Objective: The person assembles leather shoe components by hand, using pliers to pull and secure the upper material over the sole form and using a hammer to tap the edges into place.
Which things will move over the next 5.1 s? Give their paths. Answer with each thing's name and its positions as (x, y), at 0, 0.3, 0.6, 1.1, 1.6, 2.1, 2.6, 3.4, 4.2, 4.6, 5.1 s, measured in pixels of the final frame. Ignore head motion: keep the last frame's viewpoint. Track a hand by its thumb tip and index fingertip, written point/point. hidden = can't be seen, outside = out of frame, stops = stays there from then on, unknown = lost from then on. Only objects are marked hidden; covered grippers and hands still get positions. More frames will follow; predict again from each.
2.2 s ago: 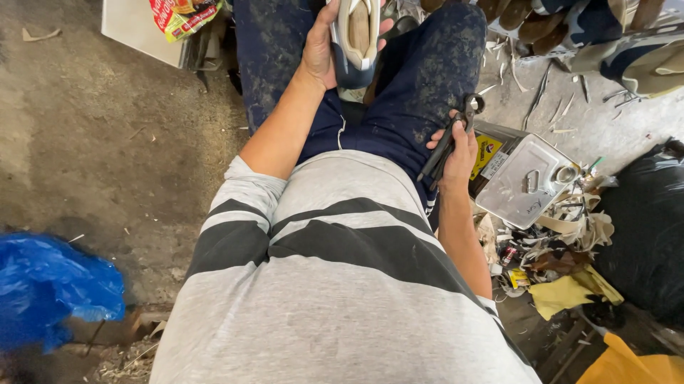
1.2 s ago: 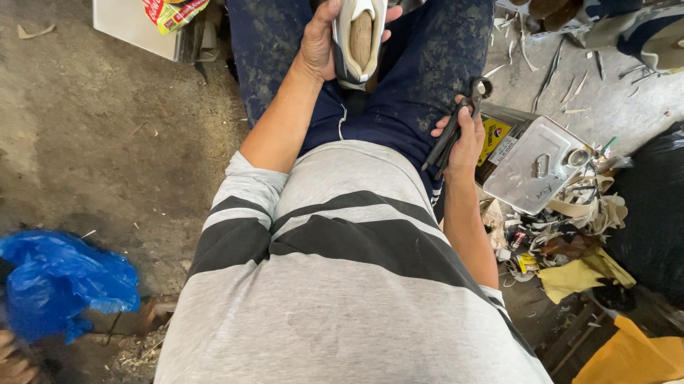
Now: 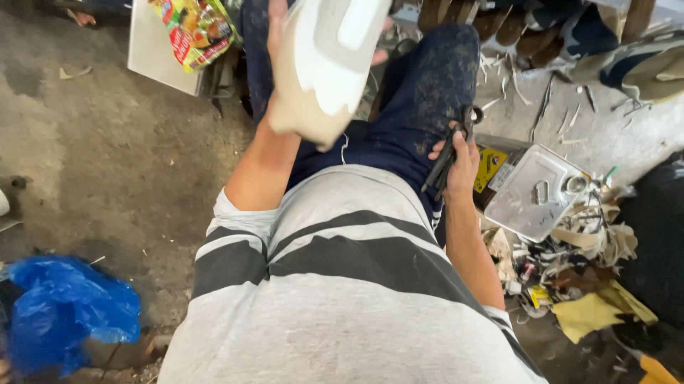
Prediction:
white, beige and blue leather shoe upper: (333, 48) (345, 46) (341, 48) (341, 54) (363, 53) (362, 43) (376, 58) (396, 70) (413, 87) (397, 81) (390, 71)
black-handled metal pincers: (452, 149) (454, 144) (450, 143) (448, 143) (451, 145) (455, 145) (454, 150) (440, 135) (465, 130) (440, 110) (585, 99)
wooden shoe last with dark brown toe and insole: hidden hidden hidden hidden hidden (362, 103) (371, 116) (388, 75) (410, 97) (406, 85) (383, 75)
left hand: (290, 10)/outside (297, 8)/outside (293, 10)/outside (299, 13)/outside (327, 17)/(367, 1) (341, 71)/(381, 45) (368, 86)/(383, 60) (398, 67)/(395, 17) (410, 103)/(418, 67) (400, 97)/(401, 58) (390, 89)/(365, 33)
right hand: (459, 127)/(452, 119) (459, 127)/(451, 117) (457, 126)/(451, 118) (457, 127)/(450, 118) (457, 127)/(450, 118) (459, 130)/(451, 121) (461, 134)/(455, 125) (430, 140)/(418, 124) (457, 135)/(437, 135) (436, 129)/(426, 135) (584, 95)/(566, 99)

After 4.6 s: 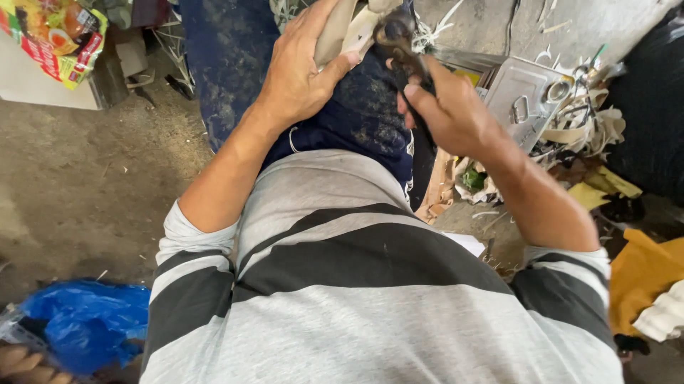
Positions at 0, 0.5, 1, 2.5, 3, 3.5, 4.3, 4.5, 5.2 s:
white, beige and blue leather shoe upper: (344, 30) (330, 21) (318, 38) (328, 54) (327, 55) (330, 65) (336, 73) (325, 61) (327, 66)
black-handled metal pincers: (408, 69) (608, 4) hidden (359, 163) stops
wooden shoe last with dark brown toe and insole: (358, 32) (322, 31) (317, 48) (326, 60) (318, 64) (321, 74) (327, 85) (319, 78) (316, 79)
left hand: (354, 51)/outside (337, 48)/outside (301, 51)/(273, 26) (286, 40)/outside (323, 2)/outside (313, 9)/outside (329, 33)/(335, 17) (324, 29)/(327, 22) (325, 32)/(330, 24)
right hand: (409, 82)/(399, 91) outside unknown

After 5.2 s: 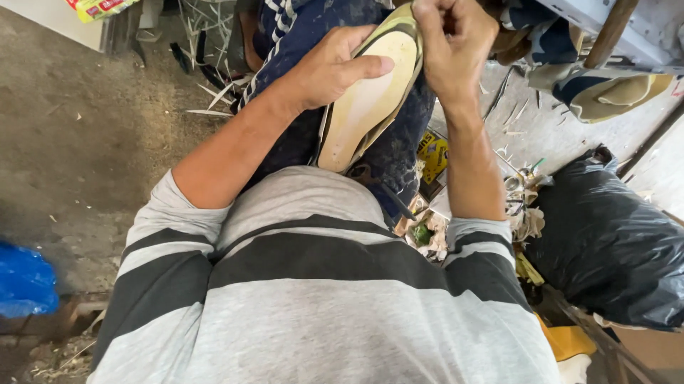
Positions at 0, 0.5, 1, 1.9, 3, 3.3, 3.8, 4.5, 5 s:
white, beige and blue leather shoe upper: (379, 91) (417, 25) (369, 24) (327, 4) (365, 28) (375, 49) (387, 59) outside (427, 19)
black-handled metal pincers: (383, 190) (383, 190) (383, 190) (383, 190) (473, 185) (482, 183) (501, 184) outside (478, 161)
wooden shoe last with dark brown toe and insole: (366, 98) hidden hidden outside outside outside (221, 12) outside outside
left hand: (392, 63)/(395, 59) outside outside outside (326, 30)/outside (343, 68)/outside (352, 64)/(304, 2) (280, 5)/outside (376, 36)/outside
right hand: (418, 3)/(419, 18) (452, 95)/(469, 45) (352, 121)/(394, 124) (398, 145)/(410, 136) (432, 183)/(427, 172) (434, 178)/(424, 165) (439, 178)/(436, 171) outside (429, 148)/(456, 96)

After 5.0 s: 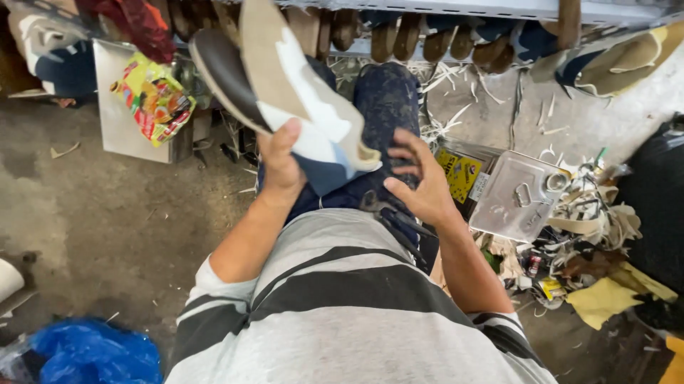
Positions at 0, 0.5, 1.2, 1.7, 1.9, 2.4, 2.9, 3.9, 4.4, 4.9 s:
white, beige and blue leather shoe upper: (305, 107) (313, 151) (267, 111) (267, 111) (267, 111) (47, 112) (298, 91) (254, 97) (253, 101) (256, 102)
wooden shoe last with dark brown toe and insole: (235, 85) (216, 62) hidden hidden hidden hidden hidden hidden hidden hidden
wooden shoe last with dark brown toe and insole: outside outside outside outside outside (265, 72) (315, 96) (260, 79) (258, 85) (279, 85)
left hand: (301, 120)/(279, 90) (243, 62)/(138, 15) outside outside (292, 147)/(292, 160) (125, 150)/(100, 103) (283, 136)/(269, 101) (187, 99)/(195, 104) (191, 101)/(191, 113) (193, 109)/(190, 122)
right hand: (382, 189)/(395, 139) (375, 208)/(371, 172) outside unknown

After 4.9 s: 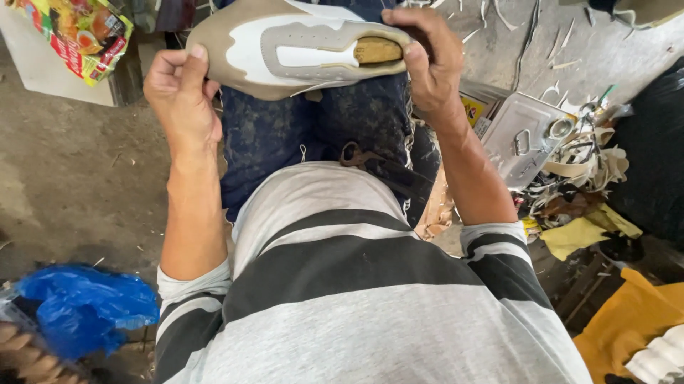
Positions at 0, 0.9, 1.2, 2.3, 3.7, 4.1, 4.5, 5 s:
white, beige and blue leather shoe upper: (299, 51) (333, 56) (336, 52) (347, 14) (364, 4) (360, 10) (358, 8) (350, 8)
wooden shoe last with dark brown toe and insole: (376, 51) (342, 64) (351, 61) (426, 17) (346, 48) (347, 63) (389, 23) (400, 6)
left hand: (195, 46)/(192, 64) (178, 48)/(172, 53) (182, 45)/(176, 52) (249, 2)/outside (187, 25)/(188, 18) (185, 34)/(182, 41) (210, 3)/(207, 17) outside/(213, 4)
right hand: (411, 48)/(391, 14) (369, 85)/(398, 13) (377, 80)/(388, 36) (424, 36)/outside (387, 66)/outside (389, 65)/(409, 17) (410, 39)/outside (412, 32)/outside

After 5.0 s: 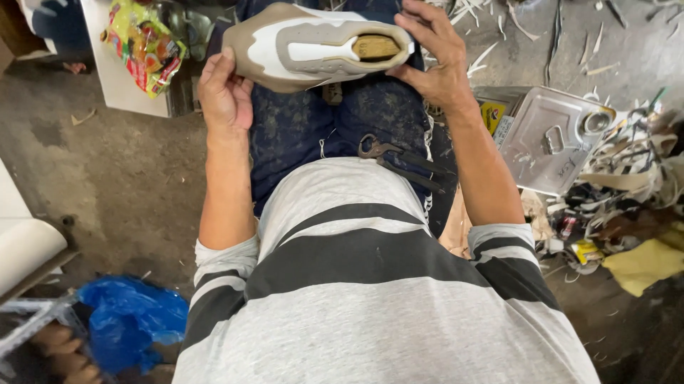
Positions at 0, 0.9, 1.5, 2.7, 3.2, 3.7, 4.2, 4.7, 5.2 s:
white, beige and blue leather shoe upper: (315, 49) outside (398, 20) (229, 29) (256, 21) (298, 7) (324, 48) (342, 56) (300, 2)
black-handled metal pincers: (400, 161) (400, 161) (400, 161) hidden (406, 127) (433, 104) (406, 117) (428, 119) (350, 57)
wooden shoe last with dark brown toe and insole: (375, 47) (378, 55) (381, 64) (245, 22) (261, 14) (286, 3) hidden hidden hidden
left hand: (227, 52)/(227, 61) (262, 48)/(242, 21) (392, 55)/(408, 13) (194, 4)/outside unknown
right hand: (383, 66)/(397, 16) (284, 35)/(280, 7) (392, 31)/outside (341, 52)/(350, 10) (395, 95)/(400, 82) (415, 127)/(405, 93) (393, 145)/(378, 134) (410, 139)/(406, 134) (342, 89)/(337, 73)

